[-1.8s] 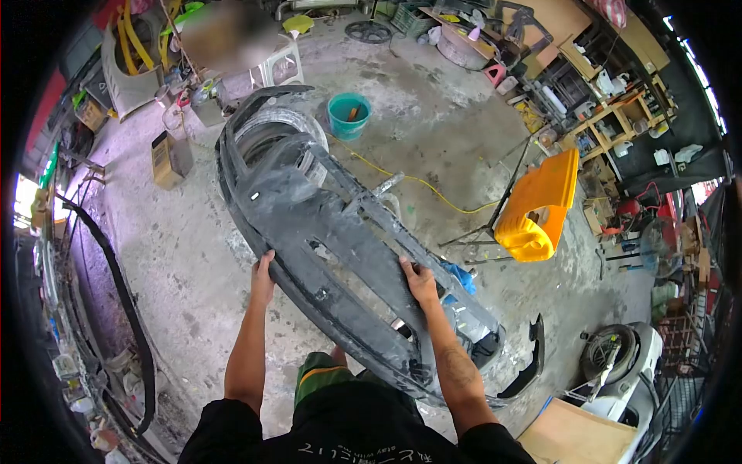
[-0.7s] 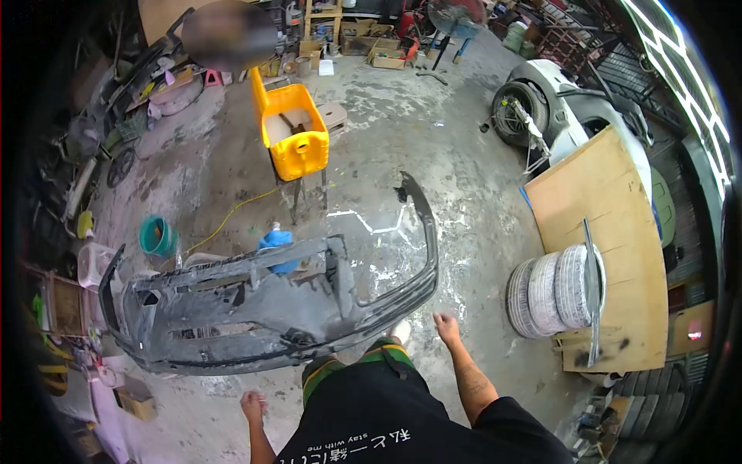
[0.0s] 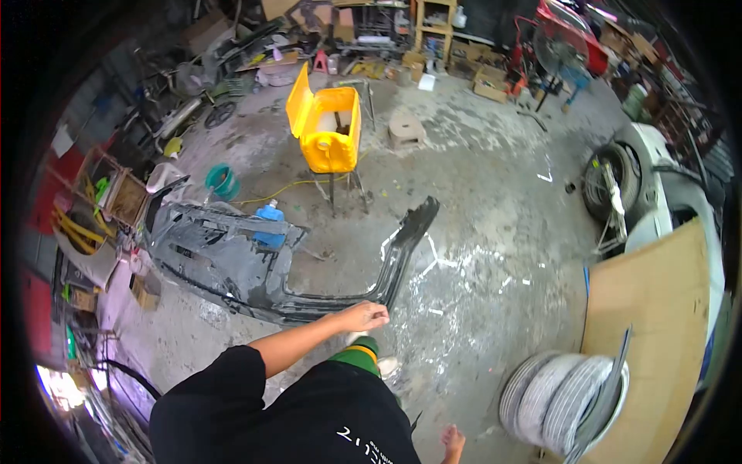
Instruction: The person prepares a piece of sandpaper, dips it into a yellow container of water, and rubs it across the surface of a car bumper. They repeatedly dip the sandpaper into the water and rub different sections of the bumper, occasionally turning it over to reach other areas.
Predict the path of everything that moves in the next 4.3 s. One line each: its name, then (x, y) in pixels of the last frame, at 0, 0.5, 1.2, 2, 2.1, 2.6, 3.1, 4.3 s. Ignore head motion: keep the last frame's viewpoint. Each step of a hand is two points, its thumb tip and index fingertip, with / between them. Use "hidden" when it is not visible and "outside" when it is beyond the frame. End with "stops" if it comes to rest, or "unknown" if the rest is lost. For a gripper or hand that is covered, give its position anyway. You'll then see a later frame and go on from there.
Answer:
left hand: (386, 319)/(383, 317) (450, 278)/(448, 280) (435, 188)/(435, 190) (384, 172)/(387, 174) (377, 173)/(379, 176) (418, 157)/(422, 159) (413, 157)/(419, 160) (377, 135)/(381, 140)
right hand: (452, 422)/(446, 425) (506, 396)/(500, 401) (556, 223)/(554, 230) (429, 91)/(431, 96) (397, 83)/(398, 88) (336, 125)/(332, 126) (343, 134)/(342, 136) (338, 102)/(338, 101)

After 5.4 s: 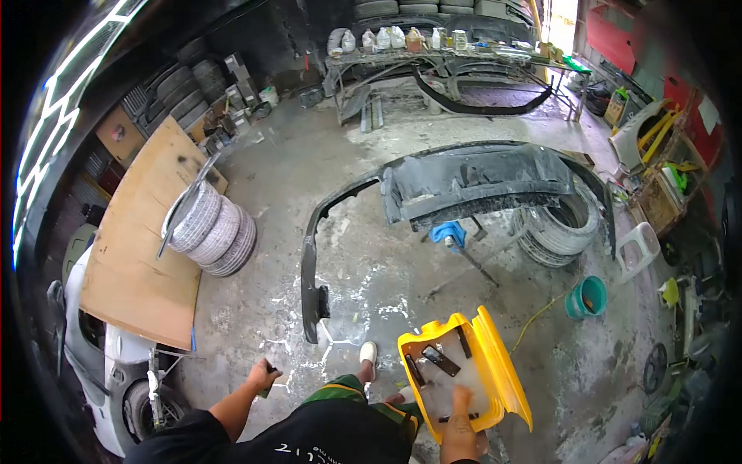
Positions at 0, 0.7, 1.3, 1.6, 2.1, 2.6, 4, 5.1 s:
dark sheet of sandpaper: (268, 379) (381, 345) (403, 325) (399, 325) (392, 334) (402, 332) (391, 350) (389, 351)
small black sanding block: hidden hidden hidden (382, 338) (371, 340) (362, 336) (370, 355) (387, 352)
left hand: (285, 370)/(272, 361) (382, 323)/(387, 334) (404, 310)/(411, 313) (393, 312)/(400, 318) (375, 308)/(395, 312) (360, 303)/(386, 312) (376, 324)/(390, 334) (390, 355)/(390, 350)
right hand: (449, 377)/(447, 385) (460, 360)/(449, 359) (415, 334)/(419, 334) (414, 330)/(423, 324) (402, 341)/(408, 331) (412, 340)/(416, 331) (399, 340)/(399, 330) (433, 357)/(423, 356)

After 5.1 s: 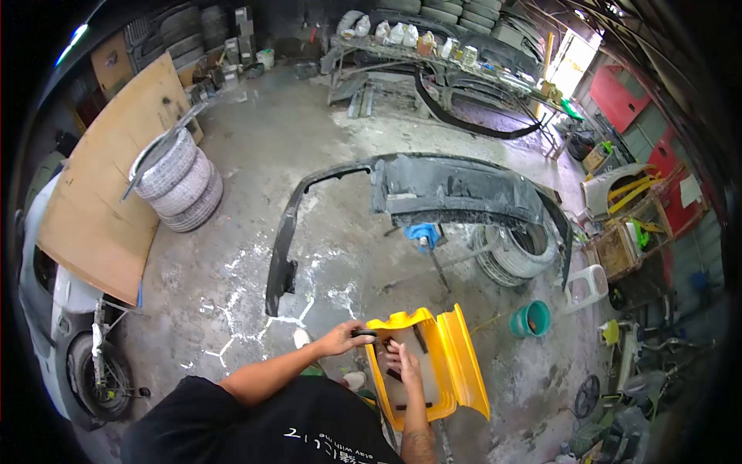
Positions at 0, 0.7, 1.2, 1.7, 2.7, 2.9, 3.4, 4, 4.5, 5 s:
dark grey car bumper: (435, 186) (435, 186) (435, 186) (435, 186) (435, 186) (435, 186) (435, 186) (435, 186) (435, 186) (420, 190)
dark sheet of sandpaper: (364, 334) (204, 358) (315, 262) (236, 247) (203, 334) (201, 315) (205, 316) (211, 318) (218, 278) (246, 226)
small black sanding block: (364, 334) (204, 358) (315, 262) (236, 247) (203, 334) (201, 315) (205, 316) (211, 318) (218, 278) (246, 226)
left hand: (368, 338)/(366, 333) (213, 355)/(203, 355) (316, 248)/(322, 254) (239, 246)/(239, 247) (203, 329)/(202, 335) (204, 312)/(200, 315) (210, 314)/(205, 315) (216, 314)/(211, 317) (223, 274)/(217, 277) (249, 226)/(246, 223)
right hand: (404, 345)/(392, 343) (408, 360)/(398, 360) (423, 307)/(410, 303) (305, 214)/(305, 218) (313, 240)/(318, 239) (342, 289)/(342, 290) (346, 295)/(347, 299) (341, 268)/(345, 272) (304, 189)/(302, 206) (301, 194)/(302, 208)

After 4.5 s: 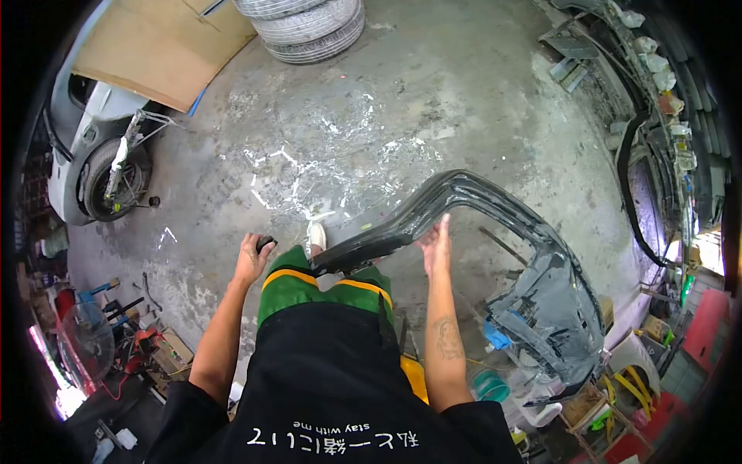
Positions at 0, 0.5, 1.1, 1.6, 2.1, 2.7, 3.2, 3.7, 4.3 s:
dark sheet of sandpaper: (264, 244) (333, 225) (388, 193) (408, 222) (404, 230) (411, 226) (410, 227) (414, 225) (392, 241)
small black sanding block: (264, 244) (333, 225) (389, 191) (408, 222) (404, 230) (411, 226) (410, 227) (414, 225) (391, 242)
left hand: (272, 243)/(265, 236) (337, 230)/(336, 217) (395, 200)/(396, 185) (410, 232)/(412, 213) (410, 232)/(412, 218) (415, 226)/(413, 214) (410, 237)/(411, 221) (412, 237)/(411, 222) (396, 244)/(400, 226)
right hand: (447, 216)/(428, 216) (439, 207)/(427, 209) (440, 213)/(437, 221) (439, 203)/(431, 208) (441, 203)/(430, 206) (440, 210)/(430, 214) (440, 208)/(431, 209) (440, 211)/(431, 210) (444, 197)/(441, 201)

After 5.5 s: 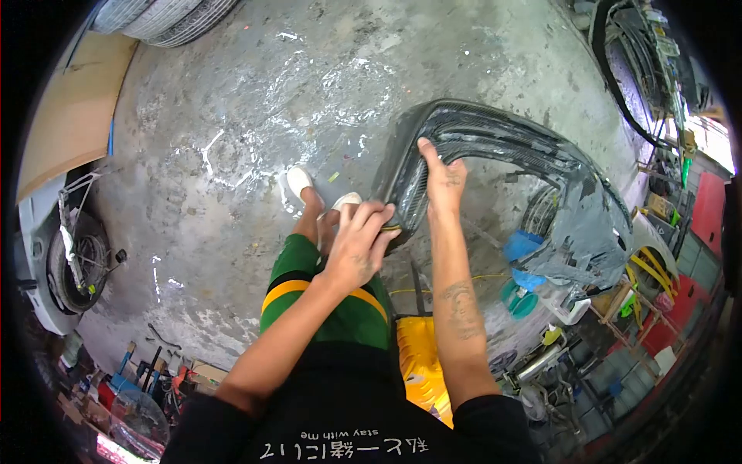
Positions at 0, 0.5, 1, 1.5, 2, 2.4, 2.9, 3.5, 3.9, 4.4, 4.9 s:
dark sheet of sandpaper: (388, 226) (396, 199) (400, 194) (362, 227) (411, 195) (390, 227) (395, 200) (396, 216) (390, 223) (388, 235) (413, 192)
small black sanding block: (388, 227) (396, 199) (400, 194) (362, 229) (411, 196) (390, 228) (395, 200) (396, 216) (390, 223) (388, 236) (413, 193)
left hand: (397, 220)/(400, 198) (398, 212)/(401, 190) (401, 208)/(402, 184) (376, 228)/(367, 204) (401, 210)/(415, 189) (390, 222)/(404, 201) (395, 212)/(402, 193) (398, 216)/(407, 197) (393, 226)/(398, 207) (392, 228)/(391, 209) (409, 207)/(414, 181)

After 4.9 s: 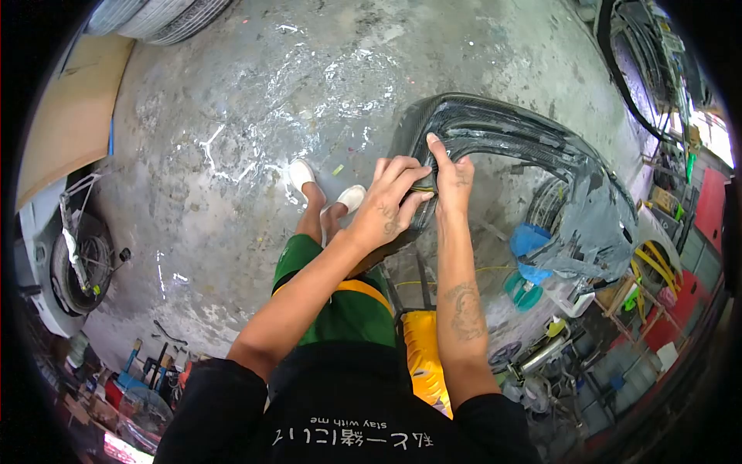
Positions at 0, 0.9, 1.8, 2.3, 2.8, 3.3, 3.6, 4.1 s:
dark grey car bumper: (584, 186) (585, 184) (583, 205) (583, 205) (583, 205) (583, 205) (583, 189) (587, 187)
dark sheet of sandpaper: (422, 187) (406, 194) (319, 204) (339, 159) (445, 238) (498, 250) (417, 188) (412, 217)
small black sanding block: (422, 188) (406, 195) (319, 204) (339, 159) (445, 238) (498, 250) (417, 188) (412, 217)
left hand: (418, 203)/(423, 176) (402, 215)/(408, 192) (325, 202)/(328, 188) (342, 160)/(344, 148) (460, 226)/(459, 220) (497, 241)/(500, 247) (424, 204)/(431, 176) (410, 215)/(420, 192)
right hand: (433, 136)/(437, 136) (445, 135)/(438, 142) (471, 244)/(464, 245) (435, 363)/(429, 355) (443, 360)/(441, 351) (514, 265)/(486, 263) (463, 156)/(450, 158) (453, 153)/(439, 172)

